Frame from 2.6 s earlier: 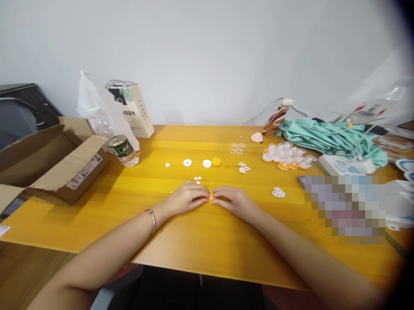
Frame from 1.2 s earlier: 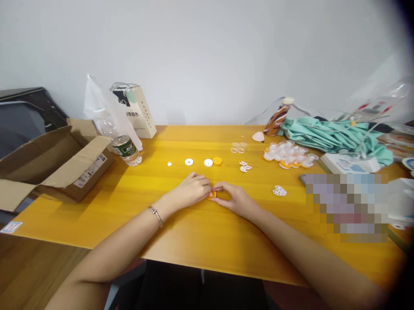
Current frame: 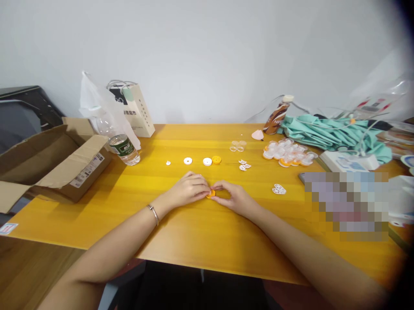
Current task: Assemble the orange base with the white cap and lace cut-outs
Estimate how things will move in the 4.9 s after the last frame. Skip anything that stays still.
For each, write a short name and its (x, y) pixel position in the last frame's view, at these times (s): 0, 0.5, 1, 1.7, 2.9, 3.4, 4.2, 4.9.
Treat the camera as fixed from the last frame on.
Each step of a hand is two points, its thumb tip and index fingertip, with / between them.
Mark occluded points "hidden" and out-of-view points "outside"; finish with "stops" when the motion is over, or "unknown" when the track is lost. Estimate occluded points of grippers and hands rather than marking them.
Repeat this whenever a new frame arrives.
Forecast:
left hand: (208, 194)/(211, 192) (207, 196)/(211, 194) (207, 196)/(211, 194) (207, 198)/(211, 194) (195, 179)/(197, 178) (193, 178)/(189, 180) stops

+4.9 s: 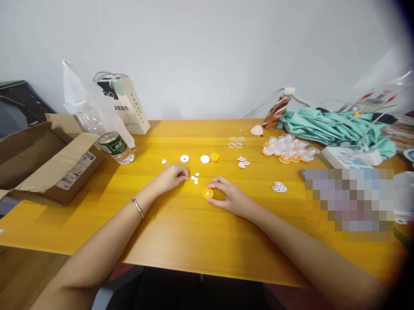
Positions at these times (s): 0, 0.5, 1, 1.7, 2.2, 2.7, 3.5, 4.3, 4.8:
small white gear: (193, 177) (195, 178) (199, 184) (206, 194) stops
left hand: (187, 177)/(187, 179) (195, 178)/(196, 180) (194, 179)/(195, 180) (203, 196)/(206, 194) (202, 202)/(205, 202) (193, 181)/(197, 174) (193, 179)/(194, 179) (200, 184)/(204, 182) (211, 202)/(210, 186)
right hand: (210, 199)/(206, 190) (209, 199)/(206, 191) (209, 199)/(206, 190) (209, 199)/(206, 190) (209, 200)/(206, 192) (209, 199)/(206, 190) (210, 195)/(207, 185) (213, 187)/(210, 183) (217, 190)/(212, 192)

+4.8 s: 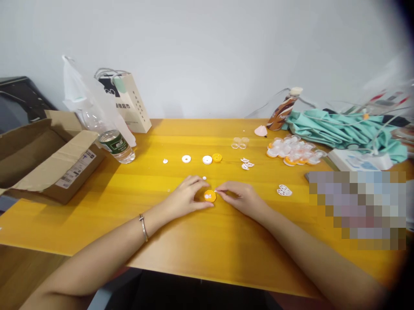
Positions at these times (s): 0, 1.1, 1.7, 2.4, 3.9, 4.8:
orange round base: (210, 196) (209, 197) (209, 197) (208, 196) (210, 192) (223, 185)
small white gear: (207, 196) (206, 196) (206, 196) (205, 196) hidden (218, 186)
small white gear: hidden (212, 197) (212, 197) (212, 196) (212, 192) (226, 187)
left hand: (213, 205)/(213, 188) (212, 203)/(214, 192) (211, 202)/(213, 192) (211, 202)/(212, 194) (207, 192)/(212, 190) (210, 161)/(211, 161)
right hand: (220, 193)/(214, 194) (217, 198)/(212, 200) (218, 200)/(213, 202) (217, 201)/(213, 204) (211, 198)/(214, 183) (223, 193)/(224, 180)

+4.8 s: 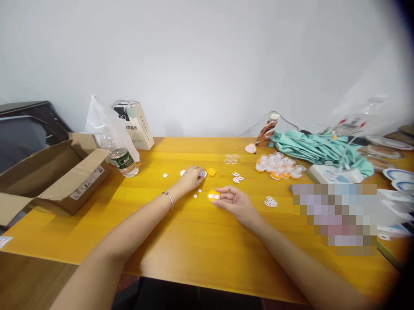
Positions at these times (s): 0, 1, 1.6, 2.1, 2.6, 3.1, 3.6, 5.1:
orange round base: (214, 195) (210, 197) (210, 199) (209, 201) (208, 205) (207, 206) hidden hidden
white round cap: (203, 173) (200, 192) (203, 197) (204, 202) (203, 205) stops
small pile of white lace cut-outs: (270, 202) (270, 202) (270, 202) (270, 202) (270, 202) (270, 202) (270, 202) (255, 200)
left hand: (205, 175)/(206, 175) (198, 199)/(203, 186) (200, 202)/(208, 188) (198, 204)/(211, 199) (198, 206)/(210, 202) (199, 209)/(210, 202) (205, 214)/(209, 202) (207, 218)/(209, 204)
right hand: (214, 202)/(215, 191) (210, 204)/(213, 196) (208, 206)/(211, 198) (207, 207)/(208, 197) (205, 211)/(207, 201) (203, 213)/(204, 204) (203, 212)/(205, 203) (252, 198)/(261, 198)

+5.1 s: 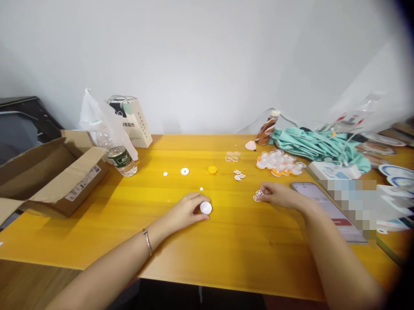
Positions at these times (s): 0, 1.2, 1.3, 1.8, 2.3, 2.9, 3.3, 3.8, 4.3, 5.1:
white lace cut-out: (259, 193) (248, 188) (247, 187) (225, 188) (211, 190) (207, 195) (208, 196) (210, 197) (209, 198) (210, 195)
white lace cut-out: (238, 177) (226, 187) (218, 190) (206, 196) (204, 189) (204, 194) (207, 196) (208, 197) (208, 198) (209, 194)
small pile of white lace cut-outs: (257, 198) (247, 197) stops
left hand: (210, 217)/(212, 203) (224, 187)/(225, 187) (217, 191)/(217, 192) (207, 197)/(205, 198) (202, 191)/(202, 193) (205, 194)/(202, 194) (206, 199)/(212, 193) (206, 200)/(213, 193) (207, 201)/(214, 196) (210, 197)/(208, 196)
right hand: (254, 196)/(263, 196) (246, 190)/(250, 196) (245, 189)/(248, 195) (224, 190)/(223, 194) (213, 191)/(213, 191) (209, 195)/(209, 198) stops

